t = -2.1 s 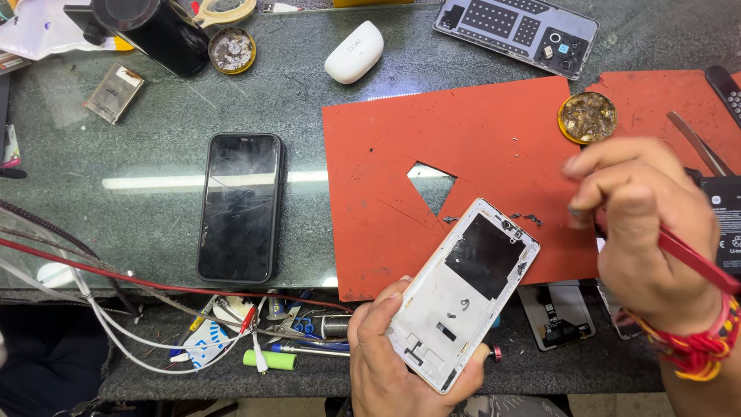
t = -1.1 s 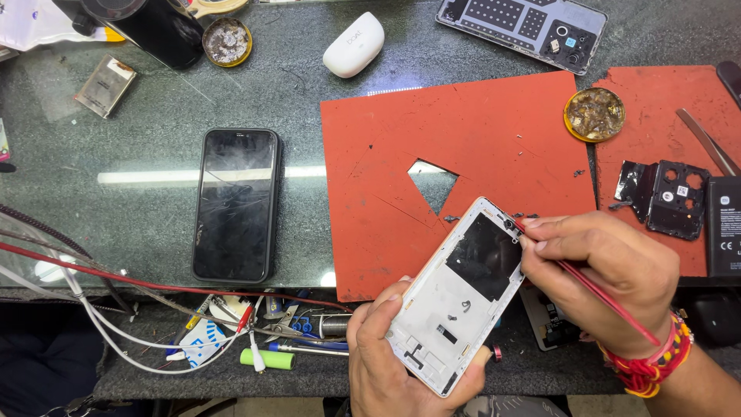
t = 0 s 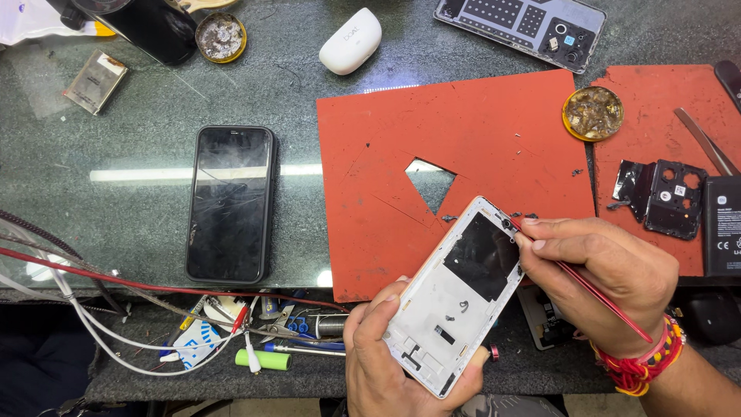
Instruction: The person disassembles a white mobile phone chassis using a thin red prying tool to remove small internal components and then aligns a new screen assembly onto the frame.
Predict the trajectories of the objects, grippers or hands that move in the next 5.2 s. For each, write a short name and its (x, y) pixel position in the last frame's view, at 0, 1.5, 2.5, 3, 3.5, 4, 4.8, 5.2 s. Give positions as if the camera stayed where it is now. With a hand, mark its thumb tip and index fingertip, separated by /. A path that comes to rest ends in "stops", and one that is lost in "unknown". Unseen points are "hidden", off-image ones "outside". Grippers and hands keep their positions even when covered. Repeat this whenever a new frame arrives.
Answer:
red tweezers: (580, 280) (562, 272) (567, 270) (569, 274) (535, 215) (559, 221) (613, 295) (611, 290)
right hand: (520, 242)/(539, 242) (509, 237)/(519, 233) (510, 236)/(524, 231) (513, 239)/(526, 235) (485, 207)/(493, 187) (530, 183)/(544, 185) (555, 268)/(569, 266) (548, 262)/(569, 264)

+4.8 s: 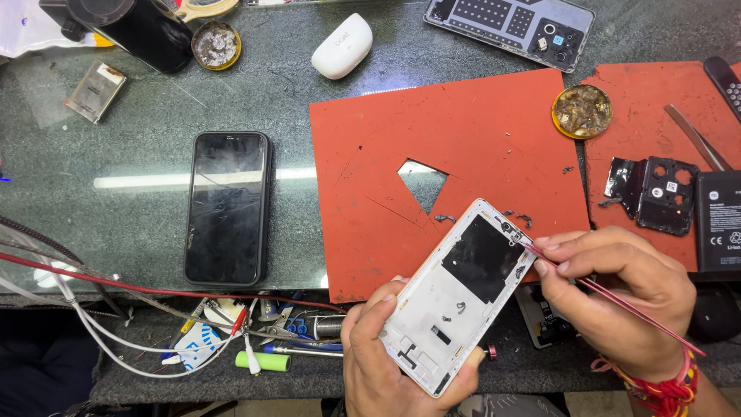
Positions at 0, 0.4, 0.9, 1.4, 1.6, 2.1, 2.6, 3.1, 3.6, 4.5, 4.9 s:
red tweezers: (604, 293) (602, 288) (595, 295) (582, 298) (578, 297) (579, 293) (555, 247) (537, 243) (567, 253) (536, 237) (542, 234)
right hand: (547, 267)/(560, 265) (540, 262)/(560, 263) (536, 262)/(555, 267) (524, 263)/(540, 259) (520, 265)/(535, 259) (528, 255)/(541, 255) (505, 240)/(501, 214) (506, 234)/(510, 215) (533, 230)/(537, 218) (527, 245)/(506, 218) (528, 246)/(521, 221)

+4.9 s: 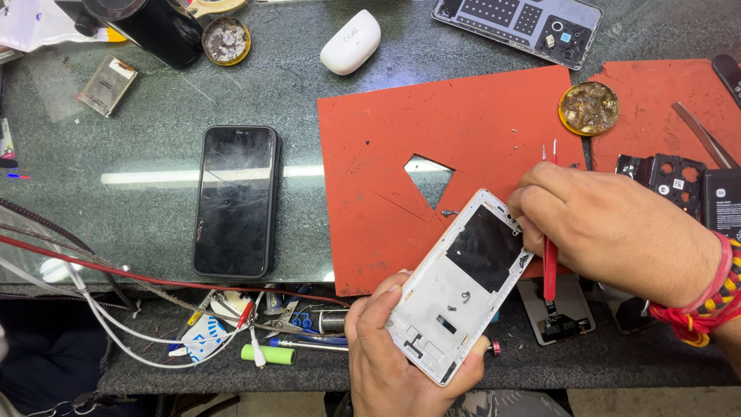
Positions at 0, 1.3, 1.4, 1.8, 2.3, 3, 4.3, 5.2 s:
red tweezers: (550, 229) (567, 212) (570, 212) (545, 223) (527, 222) (556, 222) (637, 260) (682, 320)
right hand: (536, 241)/(530, 216) (539, 192)/(541, 180) (524, 211)/(533, 197) (503, 221)/(514, 204) (521, 232)/(525, 217) (524, 231)/(522, 209) (579, 232)/(591, 233) (613, 252)/(588, 243)

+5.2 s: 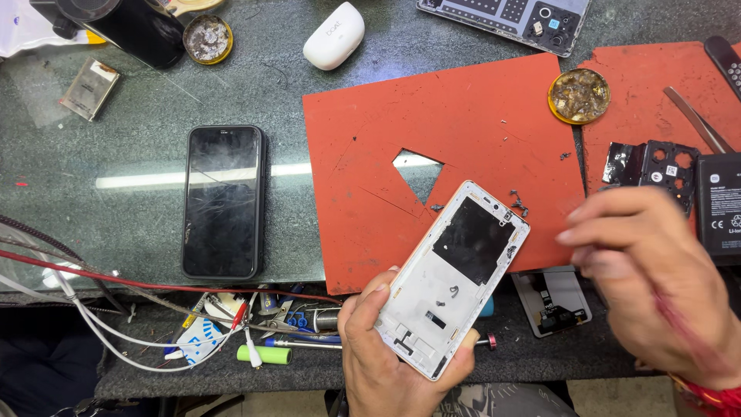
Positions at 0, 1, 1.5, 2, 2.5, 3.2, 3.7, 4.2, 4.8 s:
red tweezers: (671, 315) (613, 314) (621, 295) (610, 293) (603, 290) (599, 291) (590, 286) (598, 292) (559, 248)
right hand: (601, 248)/(576, 238) (550, 290)/(576, 298) (559, 268)/(582, 275) (552, 257)/(576, 267) (548, 252)/(570, 260) (541, 248)/(564, 257) (537, 247)/(560, 253) (542, 250)/(569, 262) (519, 231)/(528, 217)

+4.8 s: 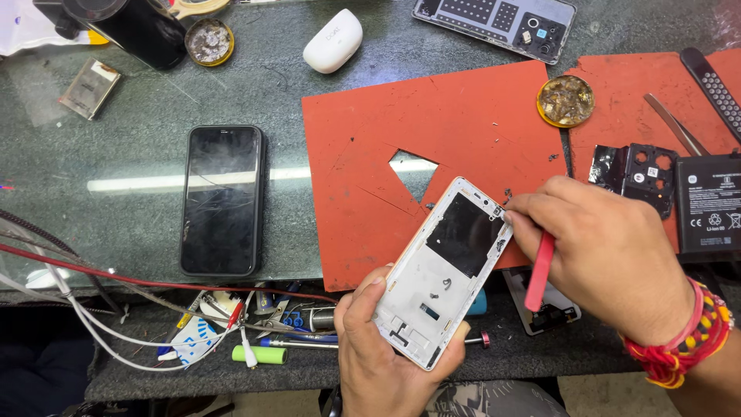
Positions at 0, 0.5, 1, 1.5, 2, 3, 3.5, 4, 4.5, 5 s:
red tweezers: (546, 241) (563, 247) (679, 253) (589, 259) (591, 270) (586, 264) (594, 252) (531, 225) (526, 222) (652, 241)
right hand: (509, 225)/(517, 212) (524, 225)/(534, 222) (606, 206)/(608, 224) (529, 238)/(541, 232) (530, 240)/(551, 243) (525, 236)/(548, 243) (541, 225)/(560, 224) (504, 222)/(518, 215) (498, 223)/(514, 213) (591, 197)/(591, 213)

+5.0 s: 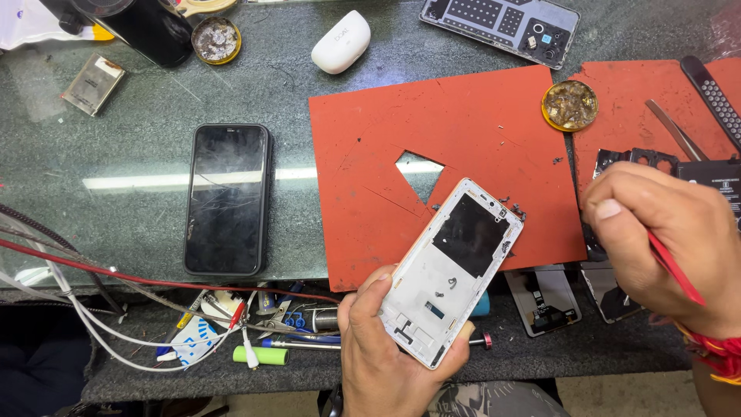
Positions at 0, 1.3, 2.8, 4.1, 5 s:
red tweezers: (656, 243) (582, 288) (555, 316) (613, 311) (613, 292)
right hand: (598, 201)/(596, 216) (531, 251)/(554, 258) (512, 268)/(512, 244) (539, 276)/(554, 280) (531, 269)/(549, 273)

